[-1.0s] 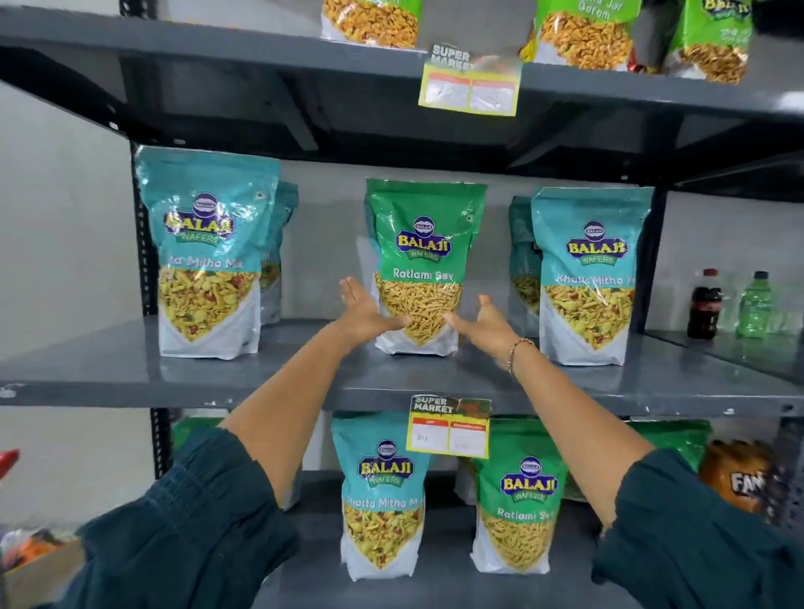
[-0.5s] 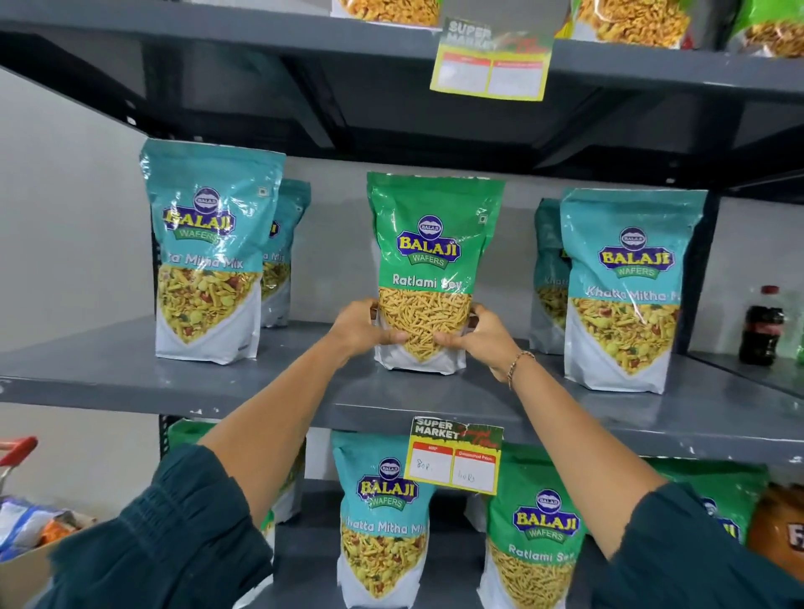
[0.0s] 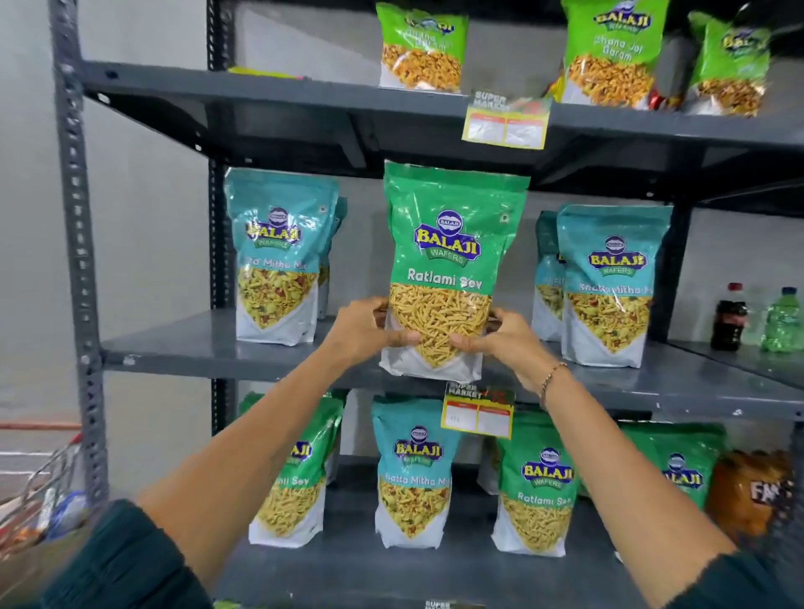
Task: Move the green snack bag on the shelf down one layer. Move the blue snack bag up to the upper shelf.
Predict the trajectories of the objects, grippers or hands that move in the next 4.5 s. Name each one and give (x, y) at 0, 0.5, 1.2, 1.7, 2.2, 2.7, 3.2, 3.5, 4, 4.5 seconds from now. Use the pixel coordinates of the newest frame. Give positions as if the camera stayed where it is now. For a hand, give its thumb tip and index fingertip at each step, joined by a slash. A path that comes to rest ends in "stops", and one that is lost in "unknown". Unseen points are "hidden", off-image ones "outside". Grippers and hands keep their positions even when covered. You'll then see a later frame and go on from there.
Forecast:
green Balaji Ratlami Sev bag: (443, 271) (405, 414) (333, 486) stops
blue Balaji Khatta Mitha bag: (416, 471) (416, 471) (416, 471) (416, 471) (416, 471) (416, 457) (436, 466) (452, 483) (468, 531) (458, 395)
left hand: (424, 337)/(405, 318) (378, 517)/(355, 451) (320, 559)/(291, 520) (314, 555)/(283, 527) (432, 543)/(410, 502) (389, 528)/(375, 497) (412, 519)/(404, 492) (425, 542)/(418, 505) (430, 605)/(418, 547) (415, 483)/(399, 442)
right hand: (445, 341)/(465, 320) (400, 518)/(436, 458) (337, 558)/(367, 507) (342, 559)/(362, 515) (453, 520)/(455, 522) (423, 524)/(430, 499) (432, 530)/(460, 519) (450, 551)/(477, 540) outside/(502, 591) (463, 484)/(490, 445)

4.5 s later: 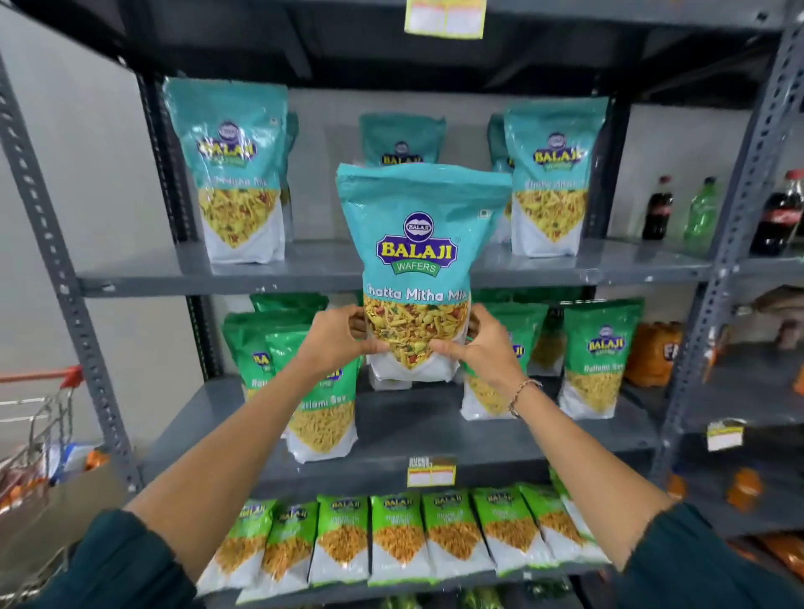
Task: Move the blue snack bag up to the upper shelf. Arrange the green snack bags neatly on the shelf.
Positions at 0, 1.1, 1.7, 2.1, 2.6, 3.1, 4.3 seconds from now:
green Balaji Ratlami Sev bag: (319, 399) (319, 399) (319, 399) (319, 399) (319, 399) (319, 399) (353, 380)
blue Balaji Khatta Mitha bag: (417, 272) (409, 178) stops
left hand: (389, 352)/(373, 326) (395, 230)/(379, 224) (397, 231)/(380, 222) (396, 230)/(382, 223) (389, 221)/(377, 220) (350, 276)/(358, 279) (342, 428)/(316, 414)
right hand: (427, 346)/(448, 317) (416, 229)/(425, 211) (421, 227)/(431, 214) (422, 227)/(432, 217) (436, 224)/(453, 219) (390, 281)/(389, 280) (376, 426)/(380, 408)

